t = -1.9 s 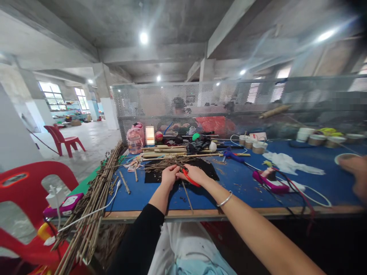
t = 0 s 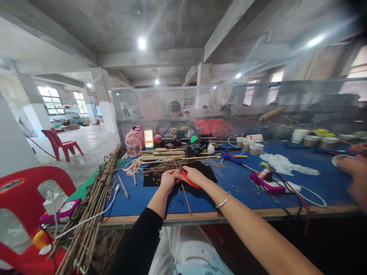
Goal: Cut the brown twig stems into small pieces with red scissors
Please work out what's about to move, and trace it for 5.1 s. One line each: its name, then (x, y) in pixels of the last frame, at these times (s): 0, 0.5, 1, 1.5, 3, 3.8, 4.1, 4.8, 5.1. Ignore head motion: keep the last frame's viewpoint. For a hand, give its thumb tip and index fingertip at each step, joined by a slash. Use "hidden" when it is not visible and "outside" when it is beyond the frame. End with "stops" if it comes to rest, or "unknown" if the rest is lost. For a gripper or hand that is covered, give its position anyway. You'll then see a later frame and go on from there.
brown twig stem: (182, 184) (182, 185) (182, 185) (182, 182) (183, 182) (183, 184) (182, 183) (180, 179) (179, 177)
right hand: (177, 177)/(182, 174) (178, 177)/(186, 180) (176, 179)/(182, 175) (176, 176)/(180, 172) (178, 179)/(181, 170) (179, 176)/(186, 179) (179, 178)/(184, 174) (176, 173)/(179, 167) (177, 171)/(179, 166)

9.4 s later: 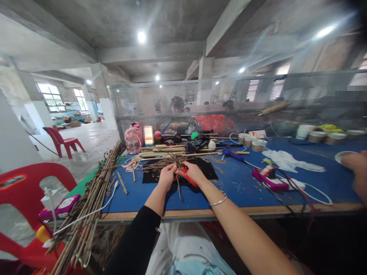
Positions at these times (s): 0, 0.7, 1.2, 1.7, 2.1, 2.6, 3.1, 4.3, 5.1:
brown twig stem: (177, 176) (179, 174) (180, 168) (180, 172) stops

